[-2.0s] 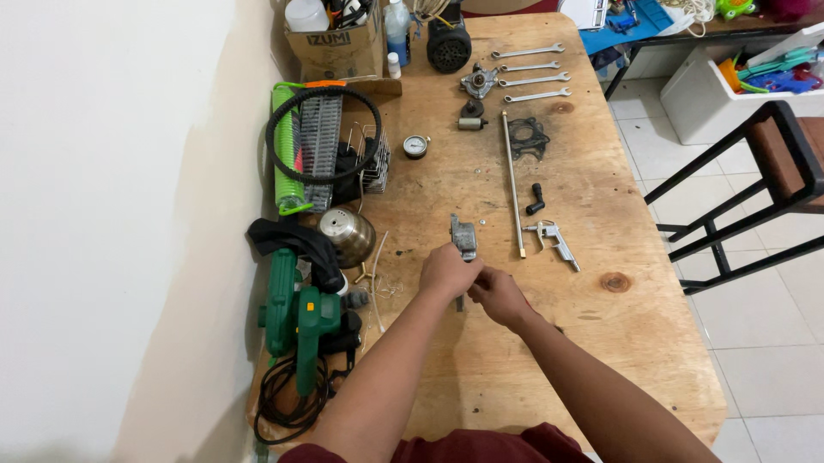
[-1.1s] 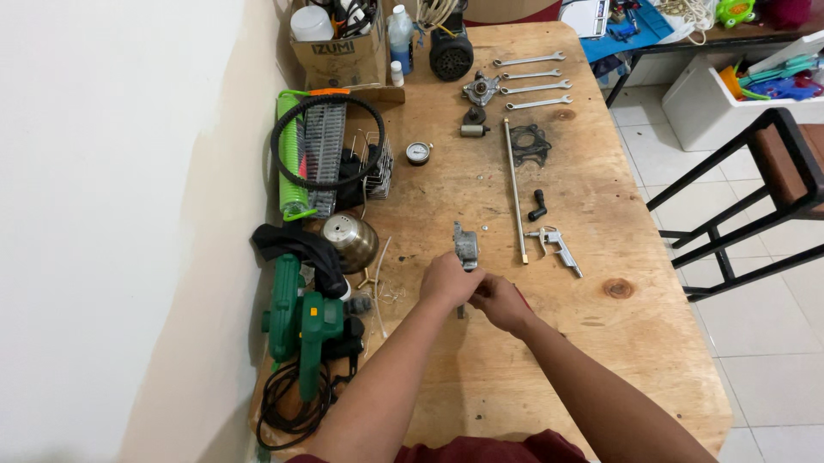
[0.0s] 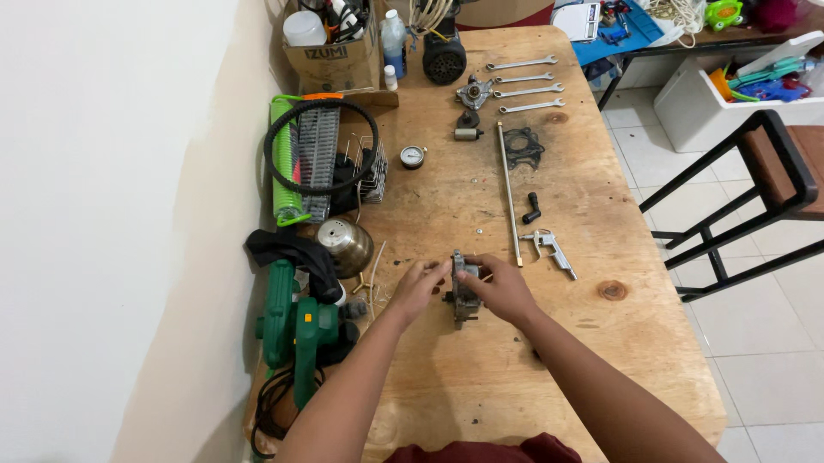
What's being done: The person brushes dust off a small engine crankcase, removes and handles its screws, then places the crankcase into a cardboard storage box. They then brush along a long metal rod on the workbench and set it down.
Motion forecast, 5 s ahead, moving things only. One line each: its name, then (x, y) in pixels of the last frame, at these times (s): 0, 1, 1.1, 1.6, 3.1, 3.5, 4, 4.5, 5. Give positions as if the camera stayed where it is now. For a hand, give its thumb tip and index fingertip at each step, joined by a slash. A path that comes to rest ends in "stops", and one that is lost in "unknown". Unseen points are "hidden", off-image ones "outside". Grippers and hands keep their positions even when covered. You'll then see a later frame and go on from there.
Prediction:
gray metal crankcase with shaft: (463, 291) (465, 305) (466, 305) (469, 301) (449, 344) (444, 349) (441, 342) stops
left hand: (448, 261)/(443, 267) (467, 278)/(465, 284) (466, 281)/(463, 283) (471, 285)/(467, 287) (459, 322)/(463, 317) (456, 329)/(453, 302) (450, 324)/(440, 301) (453, 322)/(442, 302) (451, 318)/(453, 316)
right hand: (457, 275)/(467, 261) (472, 271)/(478, 280) (472, 272)/(477, 277) (474, 277)/(480, 280) (464, 306)/(469, 305) (465, 317)/(474, 312) (476, 332)/(486, 329) (472, 328)/(484, 329) (482, 320)/(491, 321)

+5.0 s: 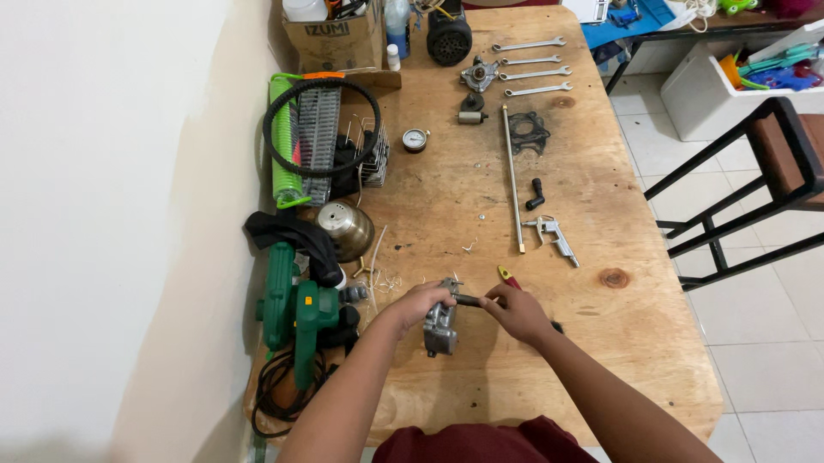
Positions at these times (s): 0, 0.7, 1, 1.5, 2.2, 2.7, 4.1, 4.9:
gray metal crankcase with shaft: (440, 322) (443, 319) (443, 317) (440, 315) (426, 316) (416, 318) (420, 316) (430, 319)
red-handled brush with black bristles: (515, 284) (515, 284) (526, 310) (536, 279) (499, 290) (500, 291) (482, 248) (501, 262)
left hand: (451, 300)/(453, 299) (450, 295)/(449, 299) (448, 292)/(447, 297) (444, 290)/(445, 297) (419, 294)/(421, 300) (408, 303)/(421, 286) (409, 259)/(422, 282) (441, 278)/(414, 300)
right hand: (482, 302)/(491, 304) (491, 292)/(498, 310) (524, 296)/(534, 291) (527, 280)/(540, 276) (475, 297)/(476, 293) (481, 298)/(481, 298) (459, 255)/(454, 251) (484, 265)/(479, 263)

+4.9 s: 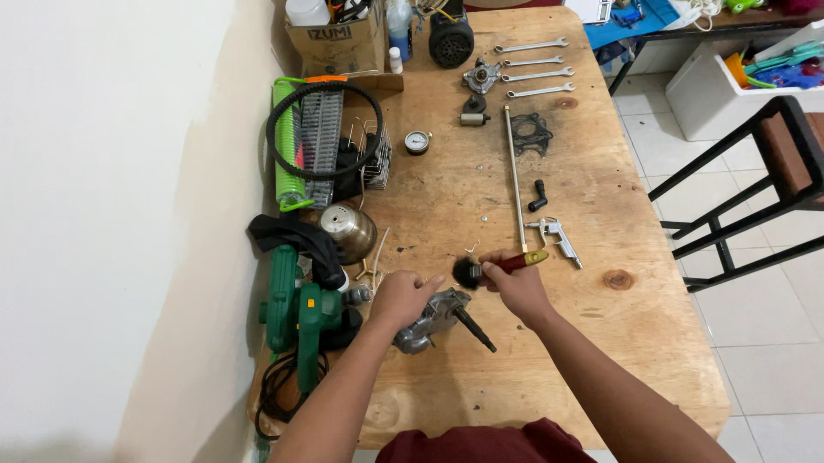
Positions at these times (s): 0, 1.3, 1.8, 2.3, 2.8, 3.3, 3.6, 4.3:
gray metal crankcase with shaft: (431, 320) (423, 319) (424, 315) (426, 321) (425, 323) (423, 325) (430, 319) (430, 268)
red-handled brush with black bristles: (497, 266) (525, 295) (497, 303) (461, 289) (492, 297) (488, 277) (508, 283) (521, 302)
left hand: (443, 279)/(416, 301) (421, 290)/(418, 292) (420, 271)/(407, 288) (420, 266)/(412, 298) (434, 288)/(416, 304) (429, 315)/(422, 301) (425, 297)/(416, 295) (404, 269)/(418, 270)
right hand: (485, 266)/(480, 264) (516, 289)/(512, 287) (486, 303)/(482, 299) (451, 296)/(447, 289) (481, 301)/(479, 301) (480, 279)/(475, 277) (498, 281)/(491, 278) (510, 293)/(500, 287)

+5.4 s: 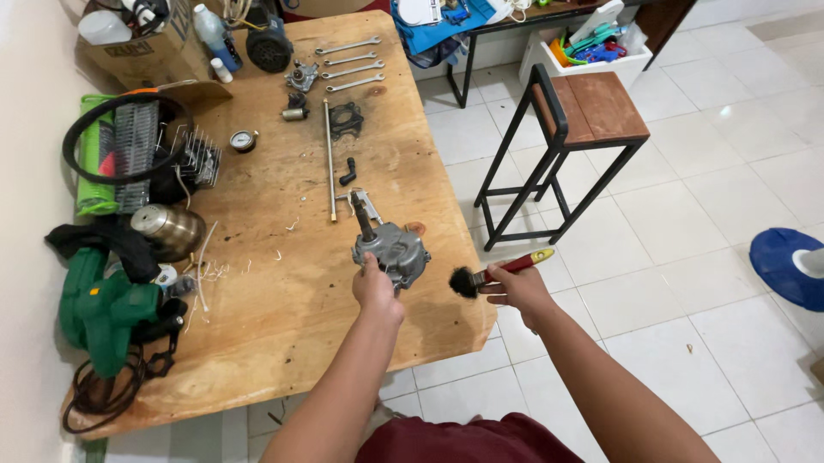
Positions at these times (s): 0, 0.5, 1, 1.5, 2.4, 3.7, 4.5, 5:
gray metal crankcase with shaft: (391, 255) (358, 263) (366, 237) (510, 182) (494, 90) outside outside outside
red-handled brush with black bristles: (497, 271) (444, 267) (422, 246) (446, 229) hidden hidden hidden hidden
left hand: (367, 253)/(379, 256) (331, 268)/(343, 263) (342, 242)/(351, 241) (498, 176)/(489, 178) (409, 106)/(411, 113) outside outside outside
right hand: (492, 267)/(490, 271) (442, 262)/(440, 268) (426, 220)/(418, 232) (524, 160)/(510, 177) (510, 69)/(498, 83) outside outside outside

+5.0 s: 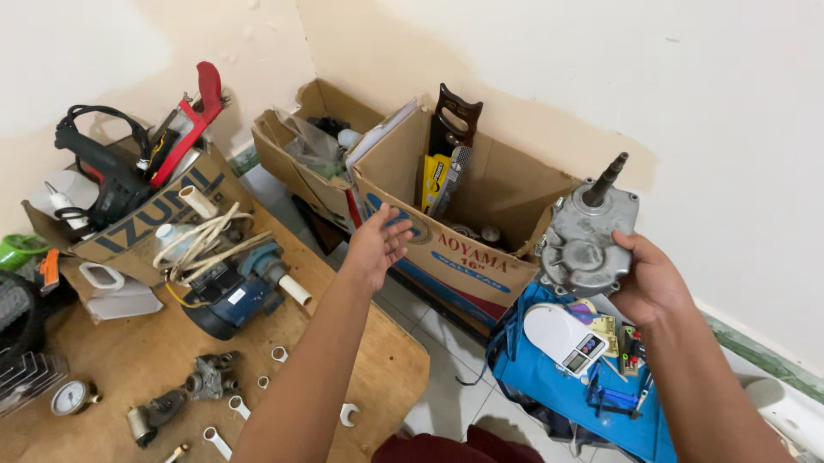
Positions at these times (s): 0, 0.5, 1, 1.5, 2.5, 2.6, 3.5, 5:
gray metal crankcase with shaft: (588, 240) (496, 149) (457, 188) (439, 223) (425, 235) (425, 236) (426, 239) hidden
left hand: (385, 207)/(400, 212) (413, 165)/(401, 151) (442, 185)/(410, 175) (451, 179)/(416, 171) (452, 181)/(417, 174) (452, 182)/(417, 175) (450, 181)/(417, 171) (203, 255)/(179, 255)
right hand: (617, 234)/(595, 225) (507, 141)/(503, 132) (458, 186)/(455, 181) (440, 216)/(441, 214) (432, 229)/(427, 224) (433, 230)/(429, 221) (430, 228)/(431, 229) (311, 186)/(297, 162)

